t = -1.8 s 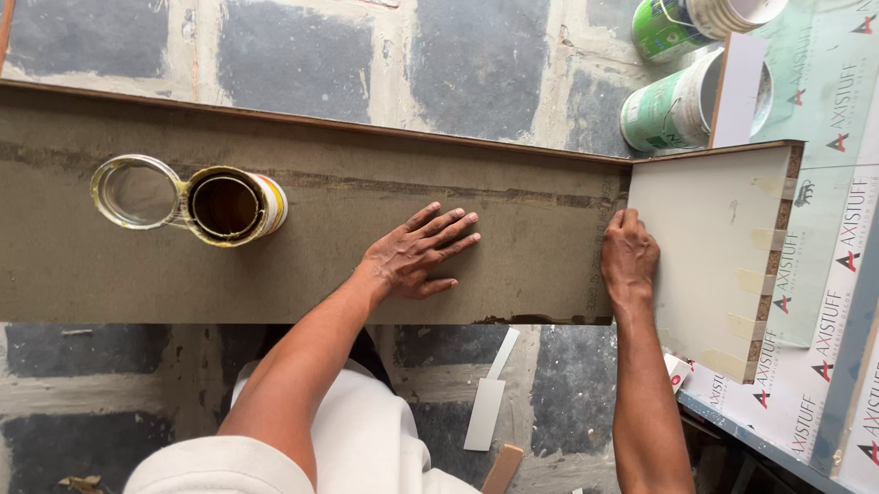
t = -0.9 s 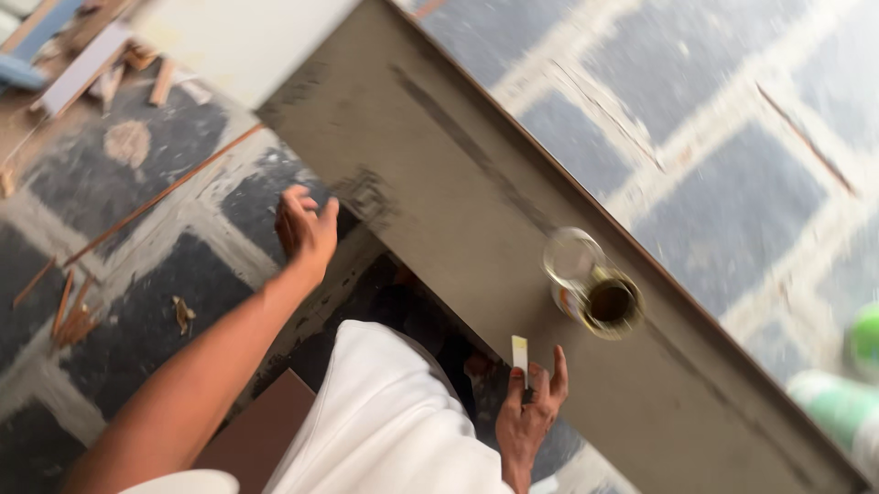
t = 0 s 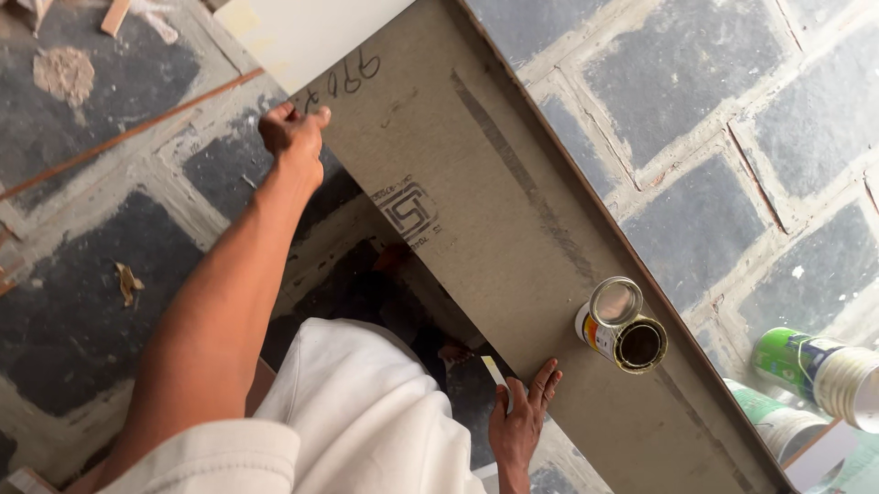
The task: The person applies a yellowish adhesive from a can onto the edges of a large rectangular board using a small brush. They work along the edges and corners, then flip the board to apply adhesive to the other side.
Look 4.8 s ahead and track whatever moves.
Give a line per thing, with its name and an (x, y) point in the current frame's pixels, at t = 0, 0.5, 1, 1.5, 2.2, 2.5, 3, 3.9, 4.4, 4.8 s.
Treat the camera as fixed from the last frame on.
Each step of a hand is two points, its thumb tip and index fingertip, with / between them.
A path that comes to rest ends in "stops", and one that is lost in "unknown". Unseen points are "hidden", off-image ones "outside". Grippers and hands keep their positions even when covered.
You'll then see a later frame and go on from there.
small white glue spreader strip: (496, 375) (485, 376) (472, 367) (505, 406) outside outside outside outside outside outside
long grey-brown laminate sheet: (570, 302) (557, 285) (527, 288) stops
left hand: (324, 115)/(300, 113) (310, 100)/(279, 90) (445, 194)/(406, 153) (688, 478)/(732, 461) (685, 486)/(726, 457) stops
right hand: (503, 386)/(504, 384) (494, 388)/(496, 384) (480, 379)/(485, 370) (513, 442)/(523, 420) outside outside outside outside outside outside

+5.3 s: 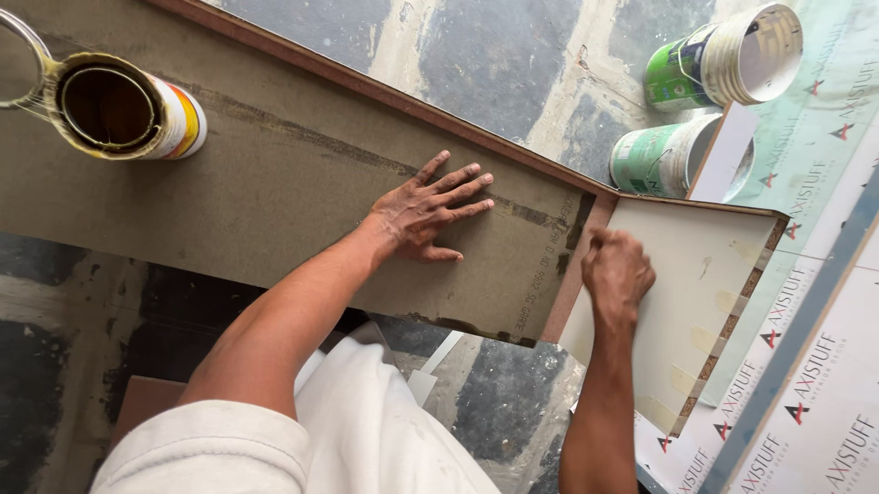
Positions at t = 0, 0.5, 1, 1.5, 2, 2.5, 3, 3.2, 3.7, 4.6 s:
small white glue spreader strip: (592, 236) (564, 271) (582, 231) (584, 241) (581, 226) (540, 327) (565, 290) (546, 319) (547, 332) (543, 355)
right hand: (599, 242)/(590, 235) (562, 298)/(561, 280) (591, 250)/(584, 238) (593, 257)/(585, 245) (599, 244)/(587, 234) (555, 350)/(543, 329) (573, 303)/(564, 290) (556, 343)/(546, 326) (551, 365)/(548, 342) (549, 381)/(545, 350)

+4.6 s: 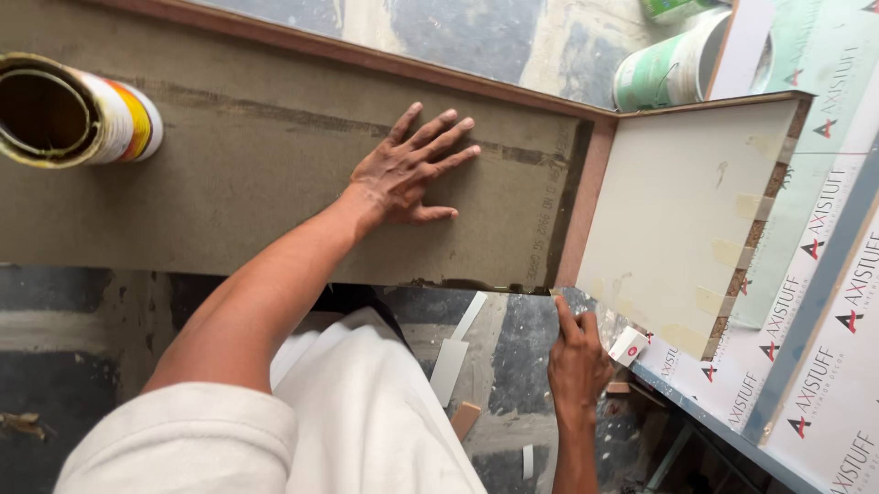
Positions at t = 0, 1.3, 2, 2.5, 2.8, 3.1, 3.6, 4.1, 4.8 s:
small white glue spreader strip: (558, 295) (587, 247) (595, 256) (570, 251) (551, 275) (566, 255) (555, 280) (538, 290) (530, 293)
right hand: (568, 321)/(559, 290) (583, 273)/(584, 248) (606, 278)/(598, 246) (580, 283)/(576, 255) (559, 313)/(554, 279) (575, 287)/(573, 263) (566, 315)/(561, 287) (546, 326)/(541, 299) (534, 326)/(532, 300)

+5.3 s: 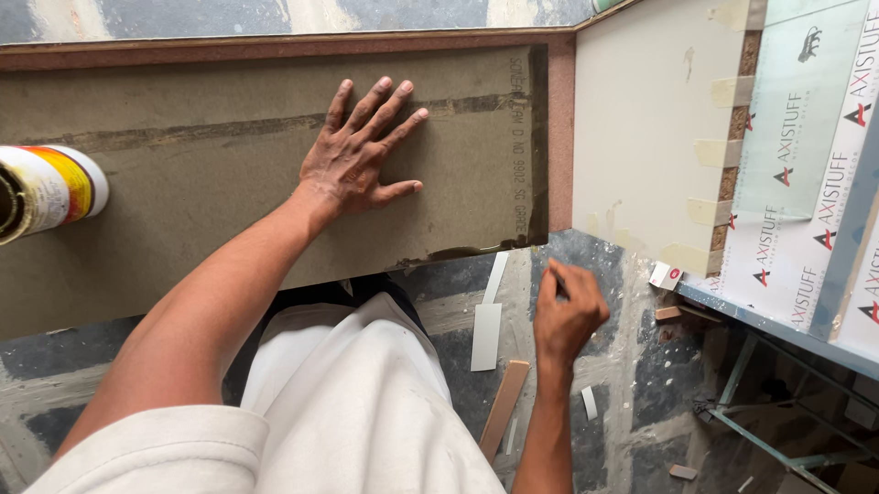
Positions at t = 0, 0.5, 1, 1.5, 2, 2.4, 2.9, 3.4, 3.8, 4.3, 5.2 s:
small white glue spreader strip: (556, 279) (534, 251) (522, 252) (517, 250) (382, 288) (538, 253) (428, 280) (348, 306) (497, 290) (424, 307) (484, 289)
left hand: (419, 191)/(425, 113) (419, 191)/(424, 112) (417, 191)/(422, 111) (417, 191)/(421, 112) (416, 190)/(421, 111) (419, 190)/(422, 112) (416, 193)/(422, 114) (315, 224)/(313, 164) (294, 233)/(294, 172) (294, 232)/(294, 171) (299, 233)/(301, 172)
right hand: (554, 271)/(554, 262) (533, 254)/(535, 243) (521, 257)/(522, 246) (515, 259)/(513, 246) (383, 299)/(381, 269) (533, 264)/(533, 256) (422, 282)/(428, 270) (349, 301)/(357, 281) (487, 283)/(496, 272) (413, 305)/(419, 288) (485, 290)/(486, 270)

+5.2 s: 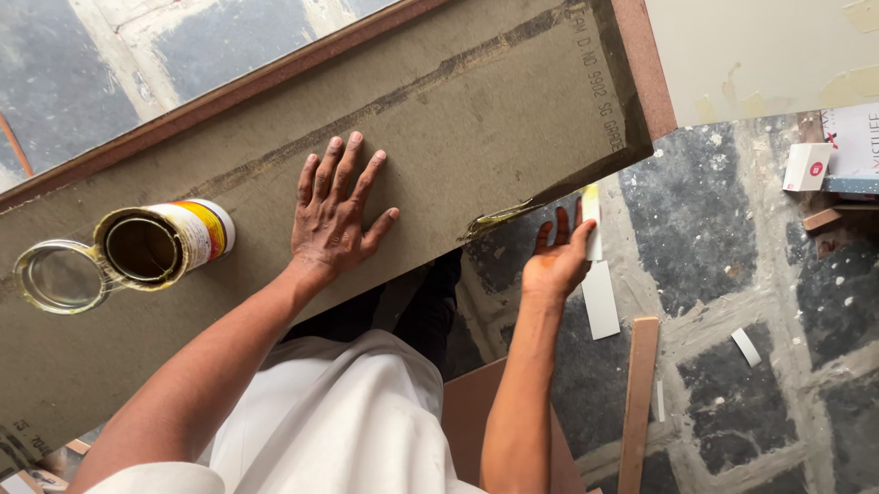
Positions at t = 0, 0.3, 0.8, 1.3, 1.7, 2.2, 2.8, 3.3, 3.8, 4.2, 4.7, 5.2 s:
small white glue spreader strip: (592, 222) (560, 240) (475, 270) (624, 228) (579, 224) (636, 183) (559, 220) (503, 254) (509, 221) (412, 280) (548, 226) (371, 311)
left hand: (394, 213)/(380, 154) (394, 213)/(380, 154) (394, 214)/(379, 154) (392, 214)/(376, 154) (392, 214)/(376, 155) (392, 214)/(376, 155) (389, 214)/(374, 155) (385, 213)/(365, 153) (384, 214)/(366, 155) (369, 208)/(361, 155) (227, 314)/(240, 276) (206, 341)/(212, 302)
right hand: (594, 223)/(588, 203) (560, 238)/(559, 221) (475, 263)/(478, 241) (613, 229)/(617, 213) (571, 224)/(584, 206) (632, 186)/(635, 190) (563, 226)/(568, 213) (497, 261)/(503, 247) (511, 229)/(515, 218) (420, 284)/(410, 262) (549, 226)/(567, 213) (372, 316)/(368, 294)

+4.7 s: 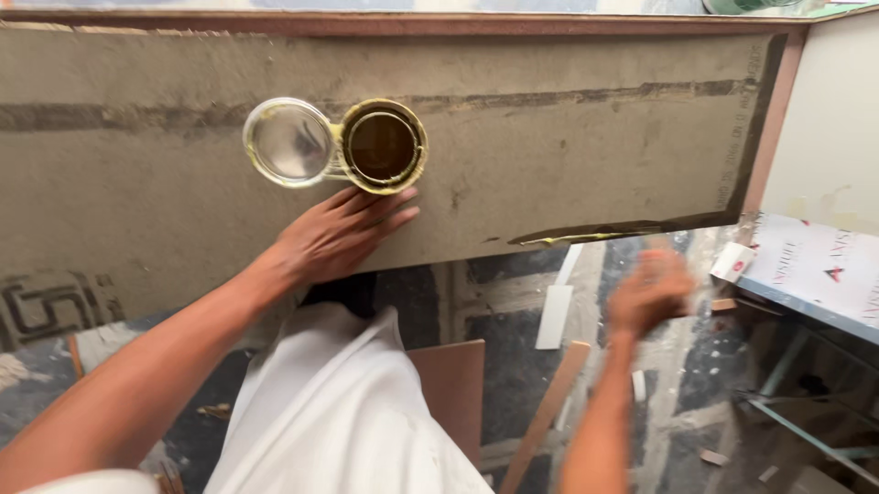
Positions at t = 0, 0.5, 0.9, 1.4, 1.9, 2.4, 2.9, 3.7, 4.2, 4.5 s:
small white glue spreader strip: (651, 252) (498, 277) (446, 305) (666, 240) (496, 282) (405, 309) (509, 274) (535, 258) (482, 271) (482, 259)
left hand: (369, 235)/(409, 205) (339, 255)/(364, 220) (337, 256)/(363, 221) (338, 257)/(364, 223) (339, 256)/(363, 222) (334, 258)/(359, 223) (303, 276)/(311, 201) (312, 267)/(321, 198) (311, 265)/(319, 198) (297, 268)/(305, 189)
right hand: (654, 253)/(671, 247) (500, 282)/(498, 261) (475, 299)/(491, 284) (668, 240)/(667, 260) (492, 296)/(496, 279) (413, 312)/(416, 295) (510, 285)/(511, 263) (534, 260)/(541, 250) (484, 270)/(492, 266) (478, 261)/(485, 252)

